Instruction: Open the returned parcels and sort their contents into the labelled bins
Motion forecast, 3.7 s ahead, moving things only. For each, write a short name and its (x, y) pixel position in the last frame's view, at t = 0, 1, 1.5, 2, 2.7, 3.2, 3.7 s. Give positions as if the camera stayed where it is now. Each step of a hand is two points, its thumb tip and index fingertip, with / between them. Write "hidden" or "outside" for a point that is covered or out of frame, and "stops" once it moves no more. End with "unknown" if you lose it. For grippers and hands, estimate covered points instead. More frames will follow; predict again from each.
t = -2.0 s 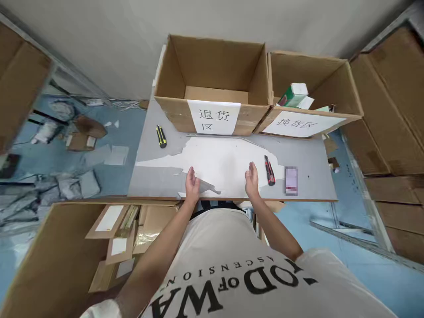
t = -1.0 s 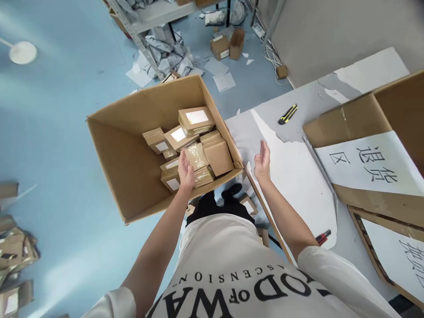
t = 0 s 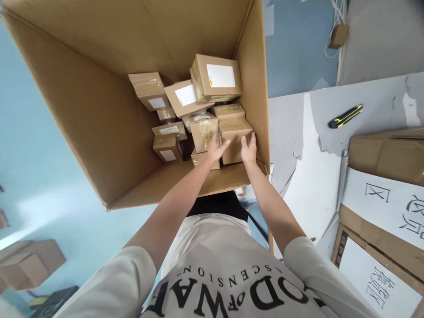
small taped cardboard parcel: (235, 141) (230, 140) (224, 155) (262, 179) (331, 238) (327, 232) (341, 247)
left hand: (227, 140)/(218, 129) (213, 156)/(209, 137) (216, 182)/(194, 144) (247, 205)/(248, 167) (314, 241)/(349, 233) (311, 234)/(332, 219) (306, 195)/(300, 199)
right hand: (243, 137)/(253, 130) (246, 147)/(249, 138) (231, 194)/(257, 158) (259, 214)/(301, 200) (317, 258)/(345, 266) (311, 256)/(341, 265) (331, 265)/(357, 267)

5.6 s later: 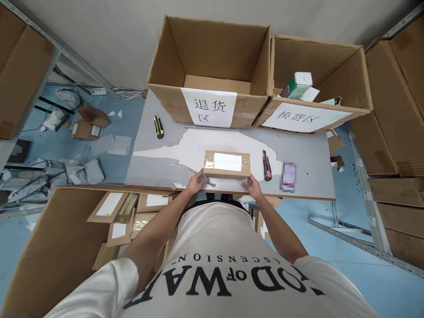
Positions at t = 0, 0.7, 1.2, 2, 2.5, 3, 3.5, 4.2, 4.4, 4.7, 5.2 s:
left hand: (204, 175)/(203, 170) (205, 167)/(206, 170) (206, 167)/(206, 174) (208, 179)/(209, 175) (207, 165)/(206, 172) (205, 167)/(206, 172) (209, 179)/(209, 176) (208, 166)/(207, 173) (209, 165)/(207, 174) (207, 165)/(206, 173) (208, 181)/(208, 172)
right hand: (242, 182)/(243, 173) (246, 170)/(247, 173) (244, 170)/(245, 174) (240, 181)/(242, 174) (247, 168)/(249, 174) (248, 171)/(247, 175) (242, 182)/(244, 174) (248, 170)/(251, 175) (246, 170)/(249, 176) (248, 171)/(248, 175) (244, 183)/(245, 173)

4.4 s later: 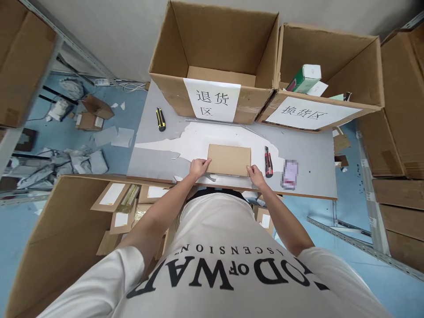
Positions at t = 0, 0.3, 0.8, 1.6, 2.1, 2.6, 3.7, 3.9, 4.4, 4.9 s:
red and black utility knife: (268, 162) (268, 162) (268, 162) (268, 162) (268, 162) (267, 161) (228, 157) (233, 158) (257, 163) (295, 181)
left hand: (210, 160)/(208, 168) (208, 159)/(207, 167) (209, 175)/(209, 167) (207, 159)/(206, 167) (215, 165)/(210, 162) (212, 166)/(205, 155) (223, 180)/(225, 167) (223, 180)/(225, 167) (226, 178)/(228, 167) (227, 177)/(230, 166)
right hand: (247, 166)/(250, 172) (249, 167)/(249, 171) (245, 178)/(246, 169) (249, 163)/(248, 168) (251, 165)/(249, 166) (266, 165)/(269, 163) (235, 160)/(221, 156) (241, 160)/(226, 156) (271, 166)/(250, 160) (307, 184)/(287, 174)

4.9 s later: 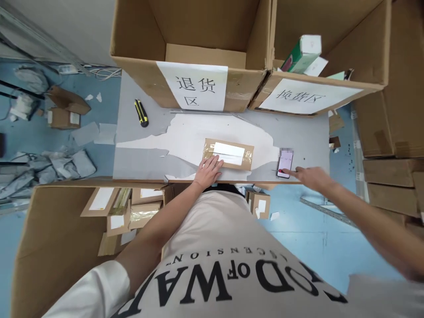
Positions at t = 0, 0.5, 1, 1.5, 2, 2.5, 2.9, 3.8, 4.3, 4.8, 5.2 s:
small taped cardboard parcel: (228, 155) (232, 155) (232, 156) (232, 156) (232, 155) (232, 155) (230, 154) (222, 154) (222, 154) (223, 153) (222, 147)
red and black utility knife: (292, 173) (269, 169) (267, 168) (266, 170) (268, 179) (275, 173) (259, 172) (241, 131) (246, 182) (242, 178) (255, 144)
left hand: (221, 173)/(225, 162) (226, 170)/(224, 142) (225, 171)/(224, 142) (227, 170)/(224, 141) (227, 169)/(224, 141) (223, 157)/(220, 135) (210, 141)/(210, 139) (209, 179)/(209, 176) (206, 124)/(208, 120) (214, 126)/(215, 131) (197, 148)/(197, 146)
right hand: (304, 176)/(284, 166) (267, 175)/(270, 163) (265, 175)/(267, 163) (264, 176)/(264, 163) (265, 184)/(264, 172) (271, 179)/(271, 172) (258, 172)/(257, 170) (240, 129)/(242, 130) (247, 184)/(245, 179) (245, 179)/(242, 176) (256, 143)/(255, 143)

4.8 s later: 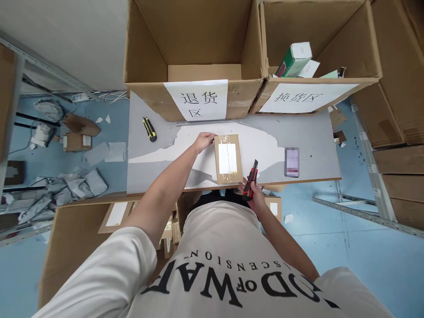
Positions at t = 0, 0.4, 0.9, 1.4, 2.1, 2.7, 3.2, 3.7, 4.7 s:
small taped cardboard parcel: (228, 159) (227, 153) (220, 154) stops
red and black utility knife: (250, 180) (256, 149) (251, 145) (257, 162) (257, 160) (271, 166) (264, 163) (253, 175) (253, 175)
left hand: (217, 134)/(218, 139) (203, 157)/(203, 155) (199, 165)/(196, 162) (225, 171)/(220, 140) (224, 168)/(221, 140) (225, 171)/(220, 141) (224, 177)/(219, 160) unknown
right hand: (253, 181)/(250, 179) (258, 145)/(257, 145) (252, 145)/(252, 143) (255, 165)/(256, 152) (258, 171)/(254, 158) (272, 171)/(274, 162) (264, 171)/(267, 161) (228, 155)/(225, 140) (223, 130)/(227, 130)

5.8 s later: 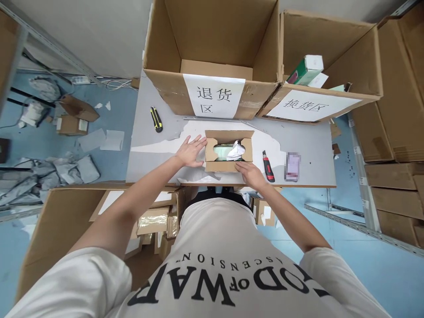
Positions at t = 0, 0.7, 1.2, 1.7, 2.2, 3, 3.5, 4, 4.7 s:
crumpled white paper: (235, 151) (235, 151) (235, 151) (236, 149) (265, 123) (259, 137) hidden hidden hidden
left hand: (204, 160)/(208, 143) (222, 163)/(214, 153) (218, 173)/(205, 141) (218, 167)/(213, 152) (218, 162)/(213, 148) (216, 173)/(215, 162) (205, 166)/(212, 166) (209, 165)/(214, 168) (213, 163)/(217, 165)
right hand: (244, 171)/(234, 166) (242, 159)/(244, 154) (242, 162)/(254, 145) (242, 151)/(234, 148) (266, 131)/(272, 122) (241, 160)/(235, 149) (241, 165)/(237, 153) (245, 161)/(238, 148) (233, 159)/(230, 146)

